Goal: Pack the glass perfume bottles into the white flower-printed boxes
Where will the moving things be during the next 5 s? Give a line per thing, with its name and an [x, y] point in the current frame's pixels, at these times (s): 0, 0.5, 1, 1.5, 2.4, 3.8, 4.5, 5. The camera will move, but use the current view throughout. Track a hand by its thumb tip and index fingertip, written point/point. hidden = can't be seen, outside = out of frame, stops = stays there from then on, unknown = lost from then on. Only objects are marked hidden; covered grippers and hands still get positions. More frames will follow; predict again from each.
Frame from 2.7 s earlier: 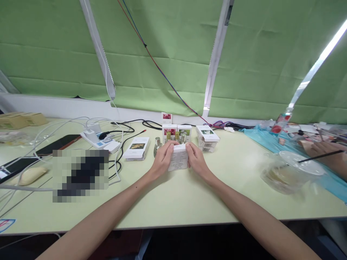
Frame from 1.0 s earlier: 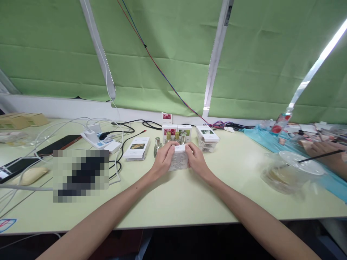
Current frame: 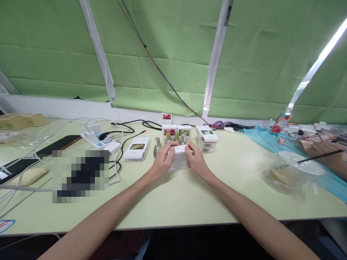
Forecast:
left hand: [175, 147]/[181, 147] [175, 148]/[180, 147] [175, 148]/[179, 147] [172, 147]/[177, 146] [178, 150]/[179, 147] [181, 157]/[183, 146] [186, 157]/[184, 146] [185, 157]/[181, 146]
right hand: [185, 145]/[183, 151] [183, 147]/[182, 151] [183, 147]/[182, 151] [187, 146]/[183, 151] [187, 145]/[180, 145] [186, 147]/[184, 143] stops

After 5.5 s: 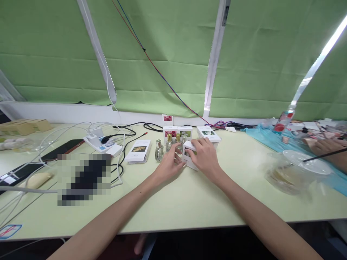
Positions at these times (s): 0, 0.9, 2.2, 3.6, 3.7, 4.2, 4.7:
white box with green flower print: [191, 155] [196, 152] [190, 141] [188, 139] stops
left hand: [185, 161]/[183, 146] [183, 164]/[185, 163] [185, 169]/[186, 172] stops
right hand: [189, 149]/[191, 145] [196, 145]/[197, 143] [195, 137]/[191, 136] [194, 146]/[187, 131] [193, 146]/[187, 132] [188, 145]/[185, 136] [182, 152]/[183, 136]

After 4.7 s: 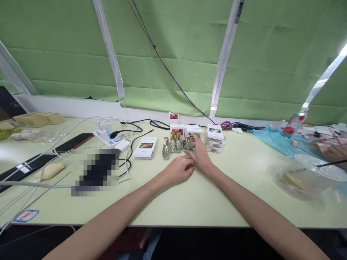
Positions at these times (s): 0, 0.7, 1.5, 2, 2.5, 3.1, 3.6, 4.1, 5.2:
silver-capped glass perfume bottle: [166, 149] [166, 149] [166, 149] [166, 149] [166, 148] [165, 146] [175, 153] [176, 160] [175, 159]
left hand: [193, 167]/[193, 173] [192, 167]/[192, 173] [192, 167]/[192, 172] [192, 167]/[192, 173] [180, 144]/[182, 143] [169, 139]/[171, 138] [177, 141]/[174, 142] [185, 145]/[174, 149] [178, 143]/[172, 149]
right hand: [189, 150]/[191, 134] [192, 151]/[192, 135] [192, 151]/[190, 139] stops

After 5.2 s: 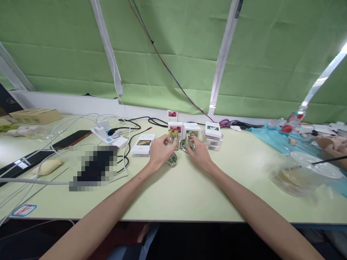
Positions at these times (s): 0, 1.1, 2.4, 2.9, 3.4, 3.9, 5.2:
gold-capped glass perfume bottle: [171, 136] [170, 140] [170, 146] [170, 147] stops
gold-capped glass perfume bottle: [176, 138] [175, 140] [180, 148] [181, 149] [182, 151] stops
left hand: [175, 141]/[168, 147] [168, 136]/[170, 130] [171, 136]/[169, 138] [171, 137]/[172, 138] [174, 138]/[174, 137] stops
right hand: [188, 146]/[187, 139] [176, 133]/[172, 134] [178, 139]/[178, 140] [179, 141]/[181, 141] [181, 142]/[184, 143] stops

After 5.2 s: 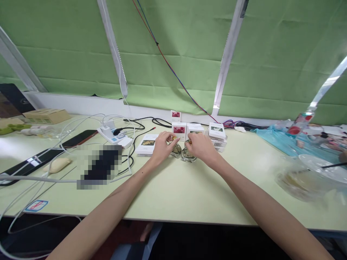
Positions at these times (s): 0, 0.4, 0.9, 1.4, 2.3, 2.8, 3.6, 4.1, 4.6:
gold-capped glass perfume bottle: [176, 149] [176, 149] [180, 142] stops
left hand: [178, 138]/[176, 139] [175, 135]/[174, 136] [171, 133]/[169, 138] [180, 141]/[172, 137] [179, 142]/[174, 132] [178, 141]/[173, 131] [177, 139]/[172, 131] [165, 142]/[160, 138] [167, 150]/[163, 143]
right hand: [188, 143]/[189, 143] [185, 146]/[188, 145] [186, 152]/[187, 142] [186, 152]/[187, 144] [183, 155]/[183, 145] stops

